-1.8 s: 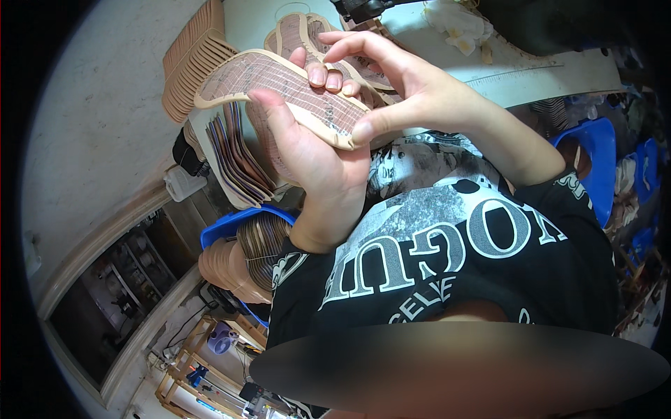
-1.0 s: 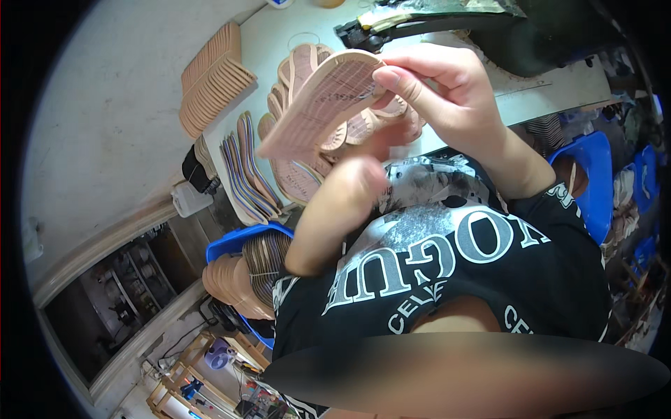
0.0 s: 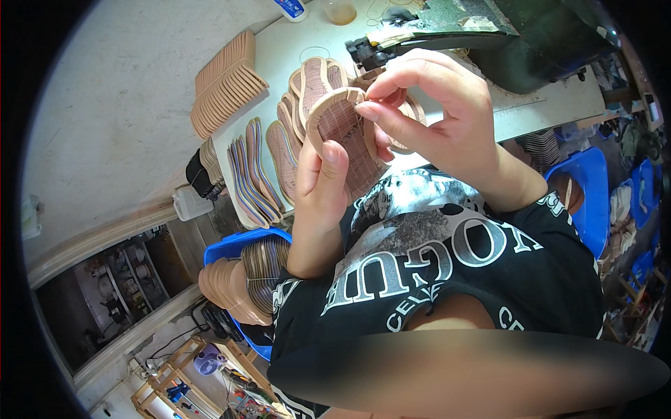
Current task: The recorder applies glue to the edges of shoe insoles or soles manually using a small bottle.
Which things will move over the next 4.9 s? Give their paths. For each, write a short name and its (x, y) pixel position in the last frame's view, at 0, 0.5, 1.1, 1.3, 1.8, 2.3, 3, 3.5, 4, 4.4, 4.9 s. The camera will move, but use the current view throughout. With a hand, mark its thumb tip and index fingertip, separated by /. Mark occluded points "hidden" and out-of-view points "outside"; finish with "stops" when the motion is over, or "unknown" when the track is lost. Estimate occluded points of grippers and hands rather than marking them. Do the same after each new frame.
pink insole with tan edging: (348, 141) (348, 125) (351, 137) (347, 145) (352, 157) (355, 156) (345, 152) (343, 149) (340, 150) (338, 150) (331, 139)
left hand: (330, 146)/(365, 106) (364, 153)/(342, 89) (334, 154)/(346, 95) (325, 153)/(335, 91) (307, 161)/(368, 118) (321, 157)/(372, 116) (308, 157)/(363, 114) (288, 149)/(360, 114) (298, 153)/(360, 113) (298, 157)/(358, 115) (342, 197)/(321, 101)
right hand: (370, 114)/(381, 95) (366, 96)/(367, 83) (370, 98)/(372, 81) (376, 104)/(375, 96) (382, 109)/(365, 104) (386, 121)/(376, 117) (377, 123)/(356, 117) (373, 122)/(355, 116) (372, 125)/(359, 120) (368, 121)/(354, 121) (360, 127)/(339, 91)

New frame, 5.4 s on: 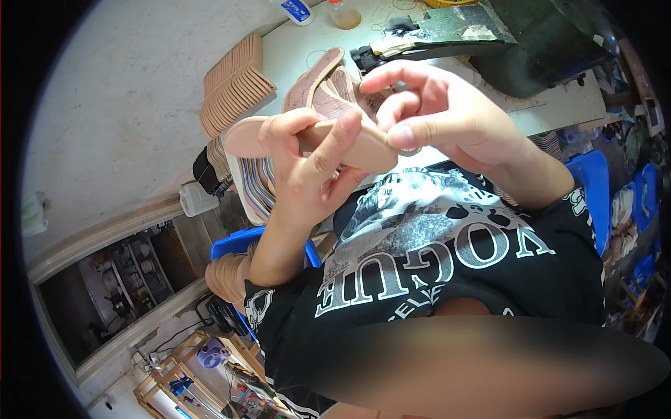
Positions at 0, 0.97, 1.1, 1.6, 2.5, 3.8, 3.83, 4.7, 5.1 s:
pink insole with tan edging: (315, 139) (310, 123) (308, 119) (316, 121) (341, 109) (347, 116) (345, 116) (347, 65) (342, 83)
left hand: (375, 168)/(360, 117) (365, 144)/(325, 97) (367, 145)/(316, 95) (381, 157)/(323, 98) (385, 161)/(340, 80) (381, 150)/(347, 90) (382, 150)/(348, 88) (364, 53)/(351, 63) (371, 63)/(353, 74)
right hand: (402, 140)/(362, 89) (363, 111)/(339, 81) (360, 109)/(335, 80) (366, 121)/(343, 102) (380, 104)/(363, 73) (374, 102)/(350, 79) (375, 103)/(351, 79) (388, 67)/(371, 87) (397, 62)/(379, 89)

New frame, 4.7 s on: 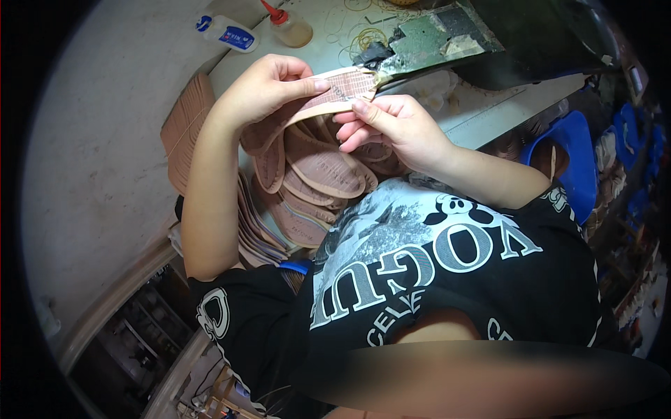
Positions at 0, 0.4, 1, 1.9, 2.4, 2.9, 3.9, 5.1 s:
pink insole with tan edging: (309, 105) (310, 130) (322, 181) (326, 229) (284, 186) (299, 164) (315, 157) (315, 157)
left hand: (325, 86)/(313, 98) (337, 99)/(318, 115) (320, 174)/(314, 171) (333, 202)/(308, 192) (258, 190)/(271, 176) (292, 202)/(268, 208) (283, 230)/(271, 231) (310, 221)/(289, 216)
right hand: (359, 103)/(342, 126) (369, 97)/(353, 131) (348, 175)/(358, 161) (355, 218)/(336, 194) (334, 220)/(323, 182) (334, 185)/(296, 165) (382, 187)/(377, 188) (360, 198)/(360, 200)

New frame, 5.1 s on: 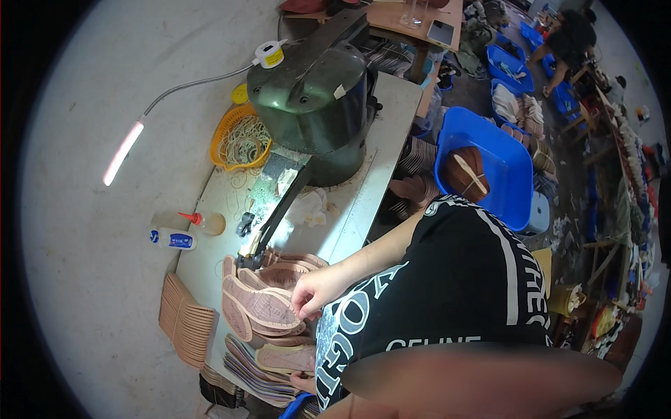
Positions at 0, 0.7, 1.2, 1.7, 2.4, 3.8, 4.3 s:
pink insole with tan edging: (285, 358) (249, 321) (229, 278) (246, 263) (252, 265) (269, 280) (269, 268)
left hand: (306, 357)/(290, 362) (231, 328)/(228, 308) (240, 277)/(226, 270) (225, 243)/(224, 243) (230, 239)/(207, 244) (241, 250)/(256, 268) (238, 258)/(246, 272)
right hand: (303, 318)/(306, 319) (266, 318)/(266, 317) (261, 281)/(276, 282) (285, 275)/(283, 282) (280, 283)/(275, 289) (253, 258)/(258, 264) (260, 262)/(261, 267)

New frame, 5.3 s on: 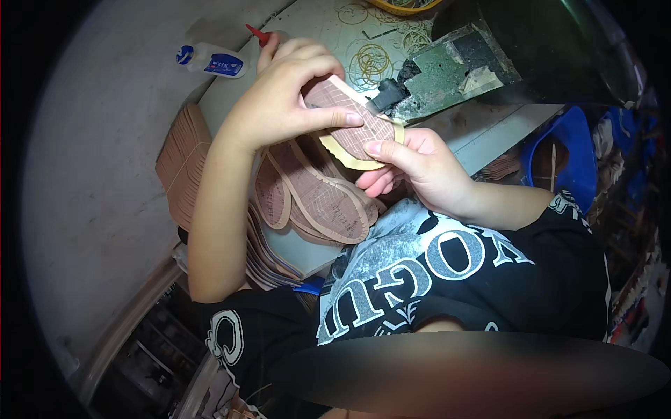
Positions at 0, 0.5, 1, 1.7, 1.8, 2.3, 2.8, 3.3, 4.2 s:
pink insole with tan edging: (344, 117) (352, 139) (334, 178) (374, 156) (367, 148) (282, 203) (293, 198) stops
pink insole with tan edging: hidden hidden hidden hidden hidden hidden (246, 237) (268, 160) (306, 145)
left hand: (346, 122)/(336, 81) (354, 125)/(324, 130) (329, 103)/(337, 123) (327, 98)/(316, 142) (321, 89)/(309, 133) (216, 181)/(231, 182) (246, 238)/(238, 250) (273, 204)/(237, 189) (322, 137)/(294, 118)
right hand: (371, 146)/(359, 161) (380, 125)/(366, 152) (335, 96)/(330, 117) (415, 180)/(401, 173) (408, 172)/(393, 164) (334, 216)/(317, 179) (369, 240)/(356, 216) (337, 229)/(314, 194) (337, 173)/(347, 180)

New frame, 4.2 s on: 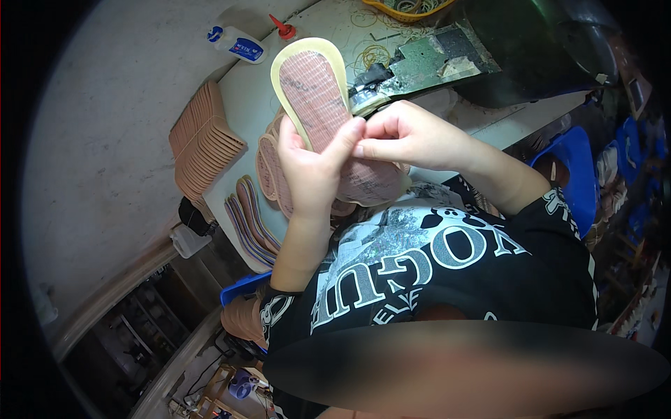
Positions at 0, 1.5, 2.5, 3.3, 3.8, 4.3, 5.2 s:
pink insole with tan edging: (333, 128) (341, 115) (336, 156) (380, 153) (373, 143) (361, 112) (347, 89)
left hand: (350, 122)/(326, 103) (352, 118)/(338, 100) (351, 109)/(335, 124) (370, 122)/(363, 150) (357, 109)/(346, 136) (330, 61)/(331, 88) (346, 84)/(329, 38)
right hand: (358, 157)/(365, 167) (371, 134)/(354, 145) (378, 113)/(371, 129) (394, 119)/(392, 125) (399, 198)/(391, 199) (385, 123)/(372, 133) (373, 115)/(356, 128)

